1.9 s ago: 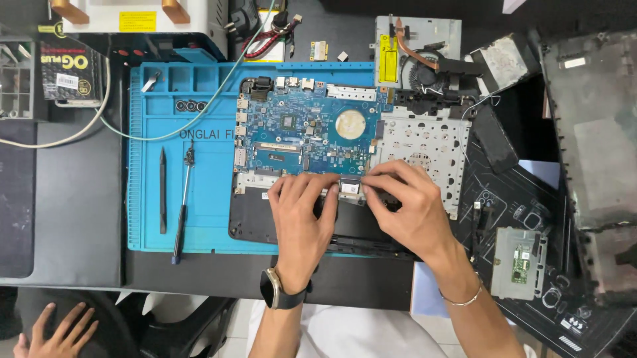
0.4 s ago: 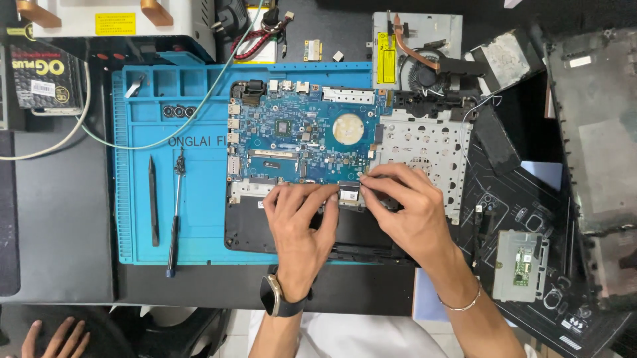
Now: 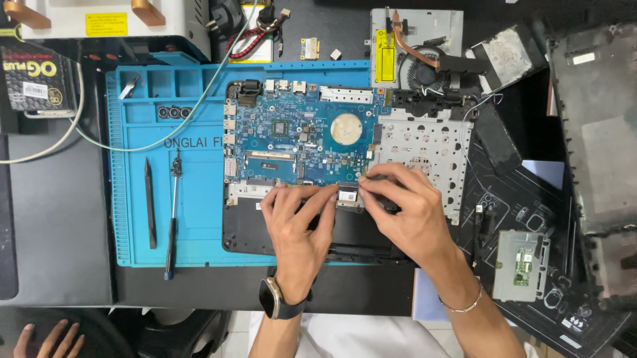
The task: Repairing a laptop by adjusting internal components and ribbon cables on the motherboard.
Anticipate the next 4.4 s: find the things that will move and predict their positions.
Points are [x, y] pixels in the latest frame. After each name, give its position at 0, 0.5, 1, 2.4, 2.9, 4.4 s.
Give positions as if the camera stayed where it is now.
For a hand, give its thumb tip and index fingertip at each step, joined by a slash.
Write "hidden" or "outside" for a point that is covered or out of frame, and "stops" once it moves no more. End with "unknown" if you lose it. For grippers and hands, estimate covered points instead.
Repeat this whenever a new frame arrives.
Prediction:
left hand: [333, 199]/[333, 187] [333, 199]/[336, 187] [335, 198]/[338, 186] [339, 213]/[337, 191] [339, 215]/[334, 194] [255, 181]/[256, 171]
right hand: [364, 192]/[364, 182] [365, 192]/[368, 183] [366, 191]/[368, 183] [368, 204]/[365, 192] [368, 205]/[365, 193] [374, 204]/[383, 189]

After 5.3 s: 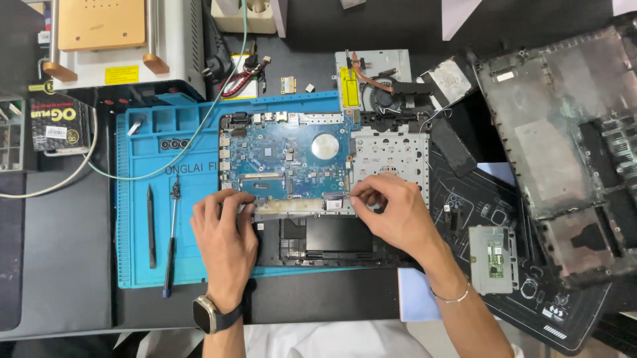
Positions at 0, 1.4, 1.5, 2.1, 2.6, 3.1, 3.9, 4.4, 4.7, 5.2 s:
left hand: [249, 208]/[248, 198] [242, 218]/[239, 211] [243, 219]/[240, 211] [258, 228]/[246, 201] [254, 217]/[255, 198] [256, 213]/[258, 199] [257, 211]/[261, 197] [253, 221]/[248, 200] [230, 215]/[212, 194] [235, 212]/[218, 196]
right hand: [354, 201]/[356, 195] [348, 203]/[355, 198] [349, 203]/[356, 195] [347, 204]/[348, 176] [346, 204]/[348, 183] [343, 203]/[342, 187] [344, 203]/[345, 189] [356, 192]/[359, 162] [353, 197]/[355, 169] [356, 195]/[359, 177]

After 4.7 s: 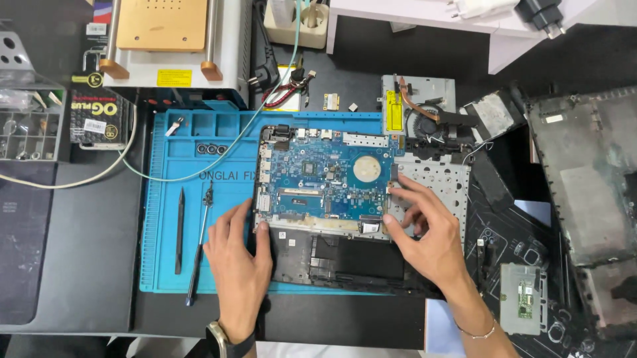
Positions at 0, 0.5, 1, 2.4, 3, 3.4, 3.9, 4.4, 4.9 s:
blue laptop motherboard: [325, 175] [324, 178] [322, 177] [324, 176] [321, 172] [321, 173] [321, 180] [324, 177] [319, 194]
black laptop chassis with metal plate: [359, 215] [359, 215] [359, 215] [359, 215] [359, 215] [359, 215] [359, 215] [355, 216] [351, 233]
left hand: [263, 224]/[247, 201] [267, 221]/[252, 203] [265, 220]/[250, 205] [265, 222]/[250, 208] [264, 217]/[258, 199] [265, 217]/[257, 198] [269, 229]/[258, 205] [269, 239]/[248, 213] [258, 245]/[236, 223]
right hand: [388, 219]/[393, 191] [390, 216]/[395, 199] [387, 217]/[390, 200] [390, 226]/[394, 203] [384, 217]/[384, 203] [381, 217]/[384, 204] [383, 217]/[387, 201] [454, 239]/[473, 211] [458, 257]/[480, 230]

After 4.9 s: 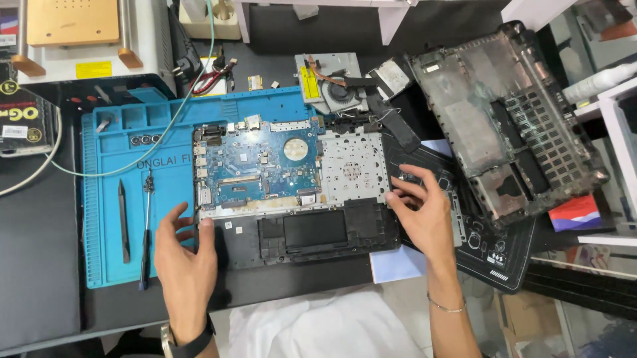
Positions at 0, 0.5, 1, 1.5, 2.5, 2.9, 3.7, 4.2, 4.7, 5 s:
blue laptop motherboard: [259, 163] [261, 183] [264, 190] [263, 192] [256, 197] stops
black laptop chassis with metal plate: [295, 193] [298, 214] [300, 220] [297, 224] stops
left hand: [207, 218]/[182, 203] [199, 252]/[186, 239] [199, 261]/[193, 249] [241, 237]/[239, 224] [235, 244]/[231, 234] [233, 247]/[229, 234] [233, 246]/[230, 233] [227, 241]/[222, 228] [197, 209]/[184, 188] [194, 205]/[179, 188]
right hand: [388, 195]/[402, 169] [392, 223]/[400, 196] [393, 230]/[399, 207] [311, 193]/[323, 163] [309, 195]/[309, 175] stops

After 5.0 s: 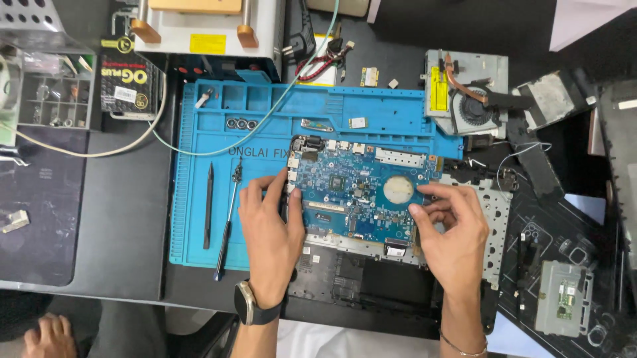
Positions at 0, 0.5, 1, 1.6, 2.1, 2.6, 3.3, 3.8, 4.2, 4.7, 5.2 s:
blue laptop motherboard: [356, 192] [356, 189] [356, 188] [352, 188] [368, 189] [376, 185] [374, 185] [366, 186] stops
left hand: [296, 192]/[285, 169] [292, 183]/[287, 167] [286, 174]/[282, 166] [292, 184]/[283, 170] [307, 204]/[297, 157] [306, 200]/[312, 167] [306, 201]/[307, 166] [303, 202]/[304, 166] [303, 203]/[300, 169] stops
right hand: [414, 207]/[423, 189] [414, 206]/[423, 187] [412, 207]/[419, 189] [400, 215]/[416, 187] [408, 216]/[430, 188] [406, 222]/[430, 189] [400, 229]/[431, 187] [397, 233]/[425, 190] [396, 233]/[422, 188] [396, 235]/[419, 192] [400, 236]/[418, 193]

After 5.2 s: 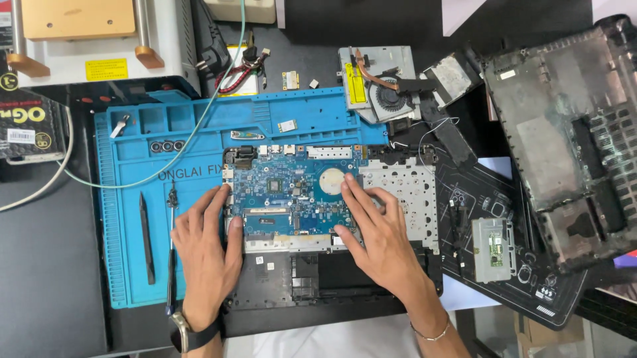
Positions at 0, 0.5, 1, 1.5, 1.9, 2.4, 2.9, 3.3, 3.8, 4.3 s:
screwdriver with black and blue handle: [171, 247] [171, 247] [170, 254] [221, 260] [281, 266] [282, 272] [196, 251] [205, 252] [210, 246] [259, 269]
left hand: [236, 221]/[224, 190] [235, 222]/[226, 190] [180, 261]/[158, 253] [209, 272]/[201, 265] [272, 280]/[267, 267] [270, 285]/[268, 272] [176, 283]/[171, 240] [176, 293]/[176, 265] [181, 284]/[184, 256] [234, 296]/[231, 278]
right hand: [338, 231]/[345, 187] [336, 232]/[343, 189] [335, 232]/[343, 190] [342, 232]/[345, 196] [342, 245]/[342, 232] [342, 245]/[340, 237] [330, 253]/[331, 211] [330, 252]/[327, 220] [330, 252]/[326, 223] [327, 256]/[324, 229]

